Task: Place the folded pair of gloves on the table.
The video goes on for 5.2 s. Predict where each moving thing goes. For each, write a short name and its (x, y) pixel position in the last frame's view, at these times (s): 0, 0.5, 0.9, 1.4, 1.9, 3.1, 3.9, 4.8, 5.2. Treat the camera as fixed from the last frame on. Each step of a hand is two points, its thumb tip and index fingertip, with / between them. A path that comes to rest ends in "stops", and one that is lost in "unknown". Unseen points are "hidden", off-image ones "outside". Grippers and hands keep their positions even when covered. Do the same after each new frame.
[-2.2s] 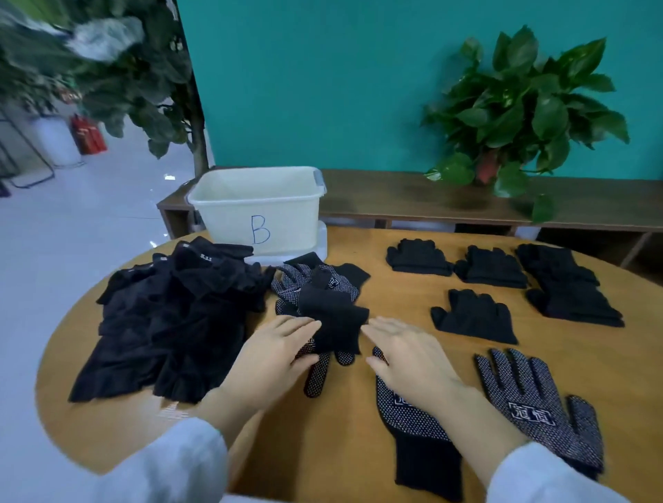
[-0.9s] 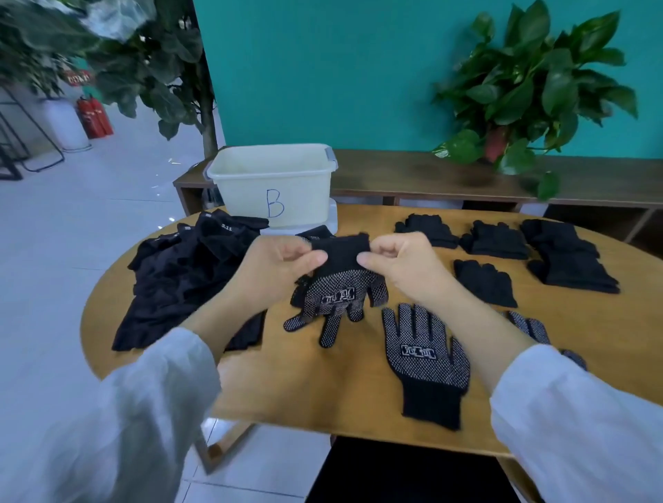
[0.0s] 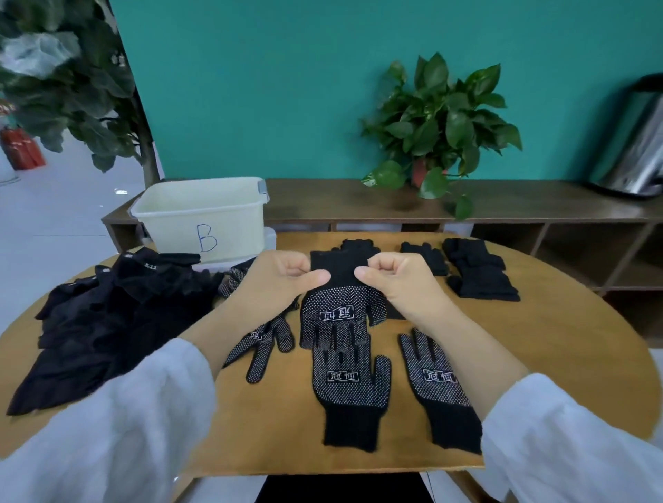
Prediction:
black dotted work glove: (340, 299) (357, 269) (355, 296) (349, 365) (349, 378) (346, 378) (346, 378) (343, 388) (350, 392)
black dotted work glove: (350, 386) (350, 386) (350, 386) (350, 386) (350, 386) hidden hidden hidden (355, 449)
left hand: (328, 275)/(310, 290) (349, 251)/(335, 262) (347, 280)/(326, 292) (337, 413)/(339, 404) (323, 417)/(337, 410) (347, 360)/(351, 326) (334, 401)/(332, 362) (336, 437)/(343, 425) (324, 428)/(336, 391)
right hand: (351, 268)/(372, 289) (369, 253)/(379, 263) (369, 285)/(386, 300) (378, 432)/(364, 404) (381, 443)/(368, 415) (344, 354)/(357, 324) (352, 383)/(368, 359) (367, 444)/(361, 396) (382, 432)/(374, 396)

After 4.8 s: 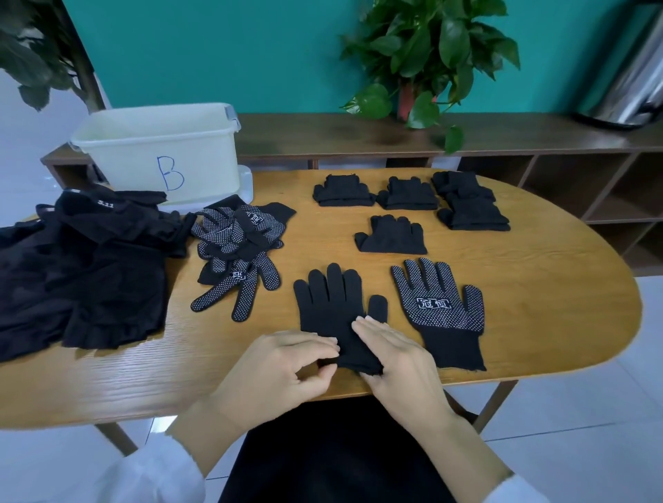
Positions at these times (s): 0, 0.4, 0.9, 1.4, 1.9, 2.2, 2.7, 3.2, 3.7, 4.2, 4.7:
black dotted work glove: (338, 317) (344, 322) (336, 292) (340, 287) (340, 292) (338, 284) (333, 286) (357, 217) (400, 178) (392, 231) (392, 227)
left hand: (332, 364)/(339, 354) (318, 358)/(329, 323) (316, 300)/(312, 289) (328, 309)/(329, 280) (324, 316)/(311, 281) (329, 309)/(332, 298) (324, 311)/(324, 279) (319, 238)/(342, 203) (365, 202)/(387, 172) (366, 250)/(387, 227) (382, 251)/(383, 242)
right hand: (363, 372)/(355, 326) (377, 359)/(368, 325) (345, 305)/(369, 294) (349, 306)/(360, 272) (352, 308)/(371, 294) (345, 318)/(357, 297) (358, 317)/(345, 281) (382, 245)/(370, 207) (423, 200)/(412, 171) (416, 234)/(402, 225) (404, 279)/(397, 247)

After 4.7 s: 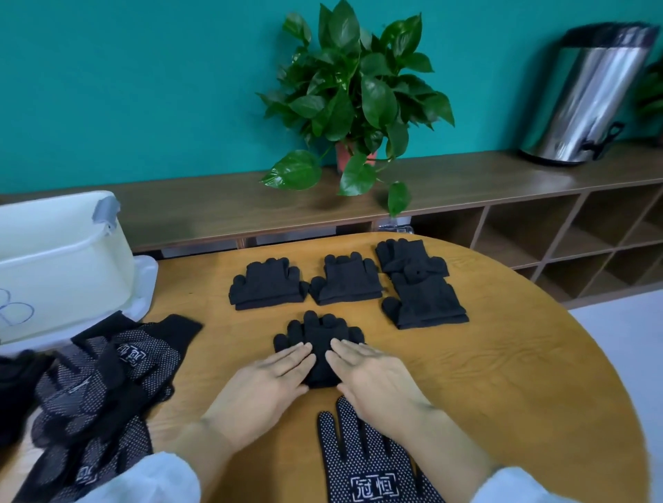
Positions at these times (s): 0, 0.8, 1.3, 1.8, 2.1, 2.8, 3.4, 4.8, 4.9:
black dotted work glove: (321, 344) (349, 305) stops
black dotted work glove: (148, 353) (148, 353) (148, 353) (148, 353) (148, 353) (172, 348) (125, 357) (213, 488) (226, 483)
folded pair of black gloves: (322, 368) (350, 318) stops
left hand: (306, 389)/(313, 363) (337, 330)/(339, 312) (284, 400)/(289, 364) outside/(91, 470) (97, 365)/(113, 352) (165, 318)/(168, 296) (114, 316)/(122, 305) (180, 424)/(185, 403) (195, 417)/(193, 406)
right hand: (342, 416)/(331, 371) (379, 346)/(360, 311) (371, 376)/(360, 338) (213, 450)/(210, 436) (199, 376)/(198, 375) (182, 346)/(198, 333) (136, 314)/(137, 309) (238, 417)/(282, 440) (250, 413)/(296, 437)

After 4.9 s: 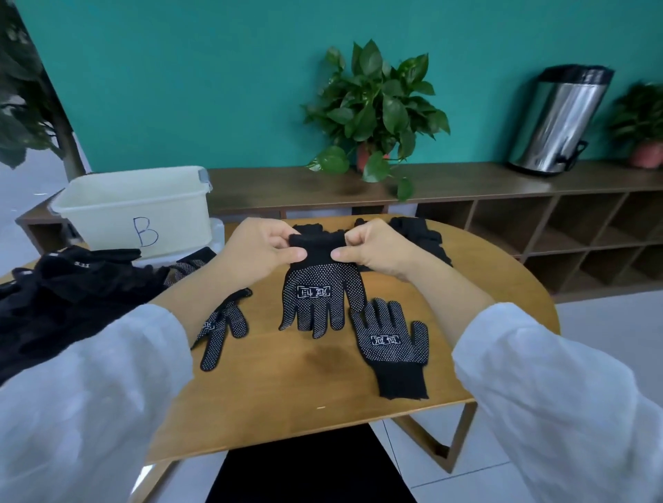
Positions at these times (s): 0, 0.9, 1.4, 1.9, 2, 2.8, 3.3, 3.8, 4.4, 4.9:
black dotted work glove: (319, 283) (393, 235) (393, 256) (399, 301) (398, 313) (400, 331) (392, 320) (387, 315) (391, 317) (392, 319)
left hand: (304, 253)/(305, 246) (376, 224)/(375, 221) (374, 247)/(372, 246) (381, 323)/(386, 322) (378, 346)/(387, 340) (369, 363)/(379, 365) (358, 359)/(371, 348) stops
right hand: (329, 256)/(355, 260) (397, 222)/(416, 237) (396, 247)/(421, 257) (409, 325)/(403, 322) (410, 346)/(401, 333) (421, 356)/(403, 362) (416, 373)/(398, 352) (415, 368)/(399, 344) (419, 348)/(399, 346) (412, 345)/(398, 352)

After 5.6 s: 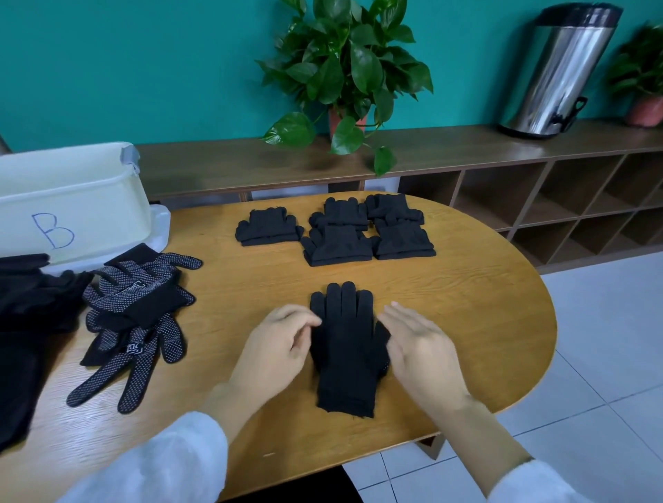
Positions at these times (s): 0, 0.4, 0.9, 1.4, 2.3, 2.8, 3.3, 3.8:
black dotted work glove: (347, 348) (347, 348) (347, 348) (347, 348) (326, 348) (319, 317) (322, 314) (280, 310)
left hand: (305, 328)/(321, 316) (337, 343)/(328, 299) (340, 368)/(324, 313) (328, 398)/(329, 365) (306, 388)/(318, 348) (302, 323)/(298, 313) (313, 337)/(313, 305) (281, 356)/(268, 332)
right hand: (397, 332)/(384, 317) (343, 329)/(346, 293) (327, 343)/(327, 305) (360, 359)/(357, 334) (375, 379)/(351, 347) (348, 322)/(354, 316) (347, 318)/(348, 304) (286, 345)/(287, 303)

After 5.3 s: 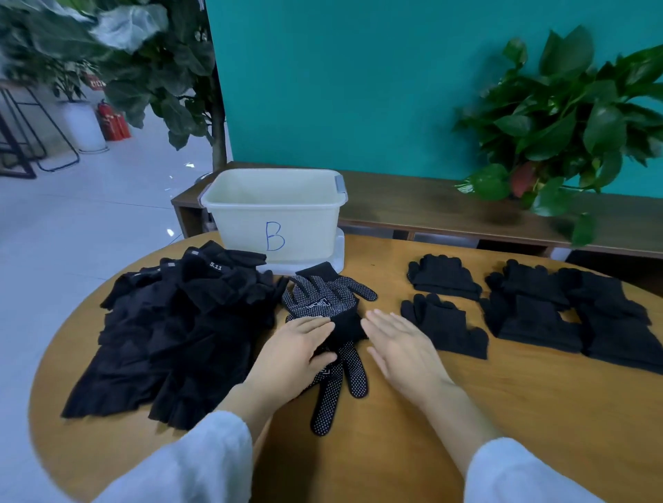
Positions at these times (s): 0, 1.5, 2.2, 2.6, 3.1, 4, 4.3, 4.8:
black dotted work glove: (326, 308) (332, 378) (432, 383) (499, 344) (502, 438) (498, 478) stops
left hand: (337, 350)/(335, 315) (330, 404)/(339, 396) (415, 301)/(411, 314) (474, 288)/(474, 296) (468, 456)/(484, 459) (491, 490)/(464, 404) (488, 474)/(457, 399) (341, 432)/(337, 391)
right hand: (374, 361)/(368, 328) (363, 404)/(349, 394) (470, 307)/(483, 336) (523, 299)/(547, 322) (520, 484)/(511, 473) (504, 474)/(498, 405) (521, 482)/(492, 397) (369, 434)/(361, 383)

